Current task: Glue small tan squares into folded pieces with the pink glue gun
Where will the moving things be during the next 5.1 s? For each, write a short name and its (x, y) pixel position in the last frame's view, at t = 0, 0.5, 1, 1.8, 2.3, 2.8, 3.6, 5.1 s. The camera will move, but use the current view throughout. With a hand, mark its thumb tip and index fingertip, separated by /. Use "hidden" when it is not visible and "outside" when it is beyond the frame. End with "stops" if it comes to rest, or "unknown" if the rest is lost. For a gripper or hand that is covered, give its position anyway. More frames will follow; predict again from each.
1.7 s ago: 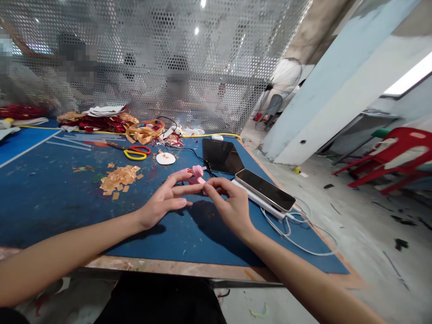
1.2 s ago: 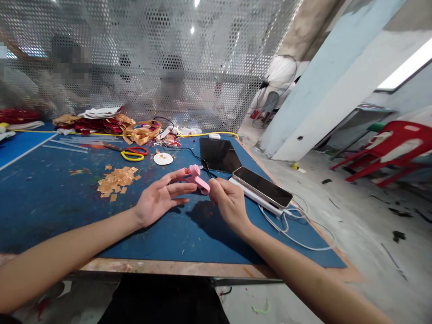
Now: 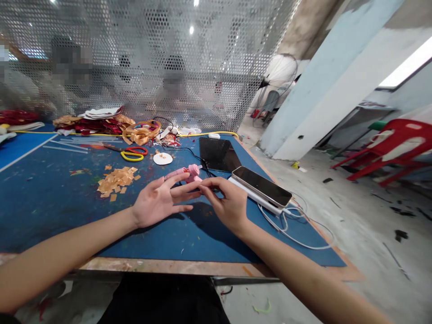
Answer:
pink glue gun: (190, 173) (190, 173) (190, 173) (190, 173) (187, 175) (221, 171) (200, 192) (190, 172)
left hand: (167, 177)/(191, 173) (161, 171)/(191, 173) (159, 167)/(190, 173) (137, 172)/(136, 173) (143, 176)/(140, 178) (173, 210)/(171, 207) (168, 208)/(161, 209) (169, 212)/(159, 209)
right hand: (202, 185)/(198, 187) (205, 184)/(195, 184) (203, 191)/(192, 187) (198, 182)/(202, 179) (194, 185)/(197, 181) (207, 178)/(220, 182) (205, 193)/(205, 196) (191, 179)/(193, 177)

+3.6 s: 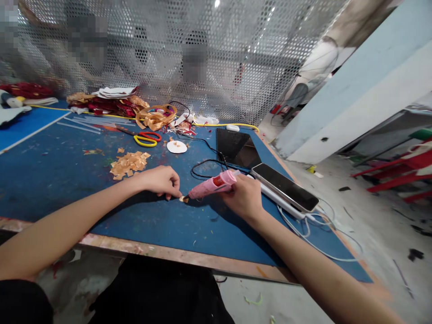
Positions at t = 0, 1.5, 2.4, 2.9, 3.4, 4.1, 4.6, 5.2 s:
pink glue gun: (216, 184) (207, 162) stops
small tan square: (184, 199) (184, 199) (184, 199) (186, 199) (200, 178) (199, 182) (198, 197) (205, 182)
left hand: (181, 197)/(173, 197) (182, 201)/(171, 197) (177, 207)/(169, 201) (182, 200)/(174, 197) (198, 172)/(200, 179) (200, 183)/(197, 185) (199, 196)/(194, 198) (197, 185)/(194, 182)
right hand: (221, 186)/(221, 189) (207, 169)/(209, 167) (190, 198)/(189, 200) (192, 193)/(192, 199) (209, 178)/(208, 183) (210, 179)/(208, 174) (204, 197)/(200, 201) (210, 187)/(206, 190)

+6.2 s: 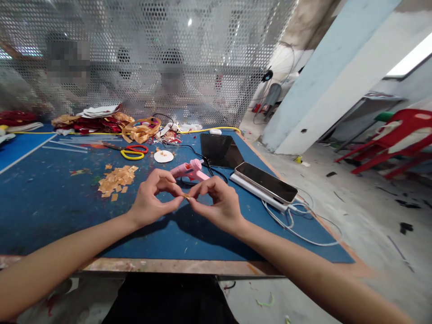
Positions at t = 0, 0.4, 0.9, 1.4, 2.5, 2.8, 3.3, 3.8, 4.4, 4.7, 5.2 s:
small tan square: (186, 196) (187, 200) (186, 203) (185, 197) (185, 191) (185, 193) (185, 198) (185, 196) (186, 193) (187, 189) (154, 152)
left hand: (183, 199)/(172, 184) (182, 201)/(173, 184) (179, 203)/(179, 191) (180, 198)/(173, 184) (183, 194)/(167, 184) (182, 196)/(168, 185) (181, 200)/(170, 192) (182, 199)/(170, 189) (182, 197)/(170, 188) (181, 194)/(171, 185) (152, 158)/(134, 151)
right hand: (189, 199)/(202, 198) (189, 202)/(198, 202) (189, 204)/(195, 203) (187, 202)/(196, 197) (189, 192)/(188, 196) (187, 195)/(186, 198) (188, 198)/(187, 202) (189, 196)/(186, 196) (189, 194)/(189, 196) (191, 190)/(191, 193) (190, 191)/(190, 193)

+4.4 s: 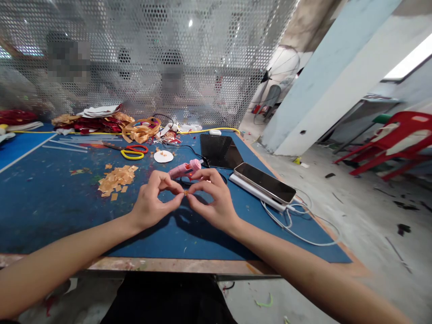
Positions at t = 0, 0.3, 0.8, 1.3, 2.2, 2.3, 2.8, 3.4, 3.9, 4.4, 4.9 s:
pink glue gun: (188, 168) (188, 168) (188, 168) (188, 168) (189, 171) (193, 168) (205, 175) (192, 182) (192, 183) (178, 184) (200, 164)
small tan square: (186, 193) (187, 189) (154, 152) hidden hidden hidden hidden hidden hidden hidden hidden
left hand: (182, 197)/(169, 188) (181, 194)/(171, 184) (152, 158)/(135, 150) (145, 158)/(151, 152) (149, 169)/(150, 171) (161, 189)/(161, 191) (162, 194)/(159, 199) (158, 201)/(155, 198) stops
right hand: (189, 194)/(189, 196) (190, 190)/(190, 193) (190, 191)/(189, 192) (190, 190)/(189, 193) (194, 180)/(195, 174) (199, 175)/(200, 172) (201, 180)/(209, 181) (194, 185)/(193, 181) (196, 187)/(194, 182) (187, 175)/(185, 180) (197, 172)/(199, 166)

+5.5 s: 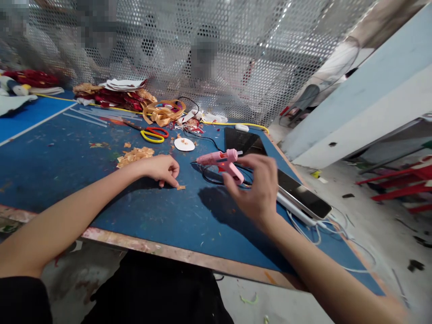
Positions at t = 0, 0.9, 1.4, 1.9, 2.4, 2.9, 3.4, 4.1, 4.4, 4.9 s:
small tan square: (181, 188) (179, 187) (194, 189) (199, 188) (196, 189) (200, 180) (203, 177) (208, 174) (206, 174) (205, 176)
left hand: (178, 188)/(171, 181) (177, 189)/(171, 182) (190, 174)/(183, 172) (204, 187)/(195, 177) (202, 189)/(194, 177) (203, 181)/(190, 167) (204, 179)/(190, 167) (205, 181)/(195, 167) stops
right hand: (221, 173)/(228, 162) (184, 186)/(189, 191) (200, 186)/(200, 191) (207, 186)/(208, 193) (206, 186)/(206, 192) (206, 184)/(201, 186) (207, 178)/(206, 182) (211, 174)/(226, 176) (210, 176)/(225, 178) (210, 178)/(224, 181)

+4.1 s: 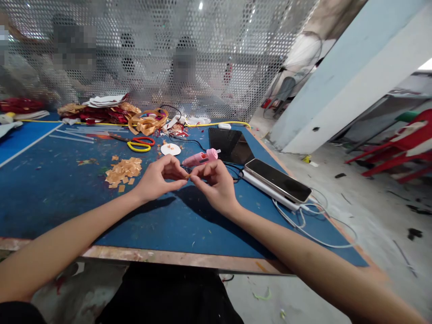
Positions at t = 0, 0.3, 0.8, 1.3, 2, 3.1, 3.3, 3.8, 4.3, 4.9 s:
small tan square: (190, 177) (188, 178) (187, 180) (187, 182) (186, 186) (188, 180) (187, 181) (186, 188) (185, 194) (182, 175)
left hand: (188, 184)/(177, 172) (188, 182)/(176, 171) (187, 182)/(176, 170) (185, 184)/(177, 169) (181, 187)/(182, 175) (185, 181)/(185, 184) (185, 182)/(184, 184) (181, 186)/(182, 188) (182, 190)/(181, 194) (179, 174)/(178, 177)
right hand: (192, 177)/(206, 177) (191, 179)/(206, 179) (191, 181)/(205, 182) (190, 184)/(204, 183) (190, 187)/(199, 191) (191, 183)/(205, 187) (191, 183)/(205, 187) (191, 190)/(201, 196) (191, 194)/(195, 206) (191, 186)/(194, 189)

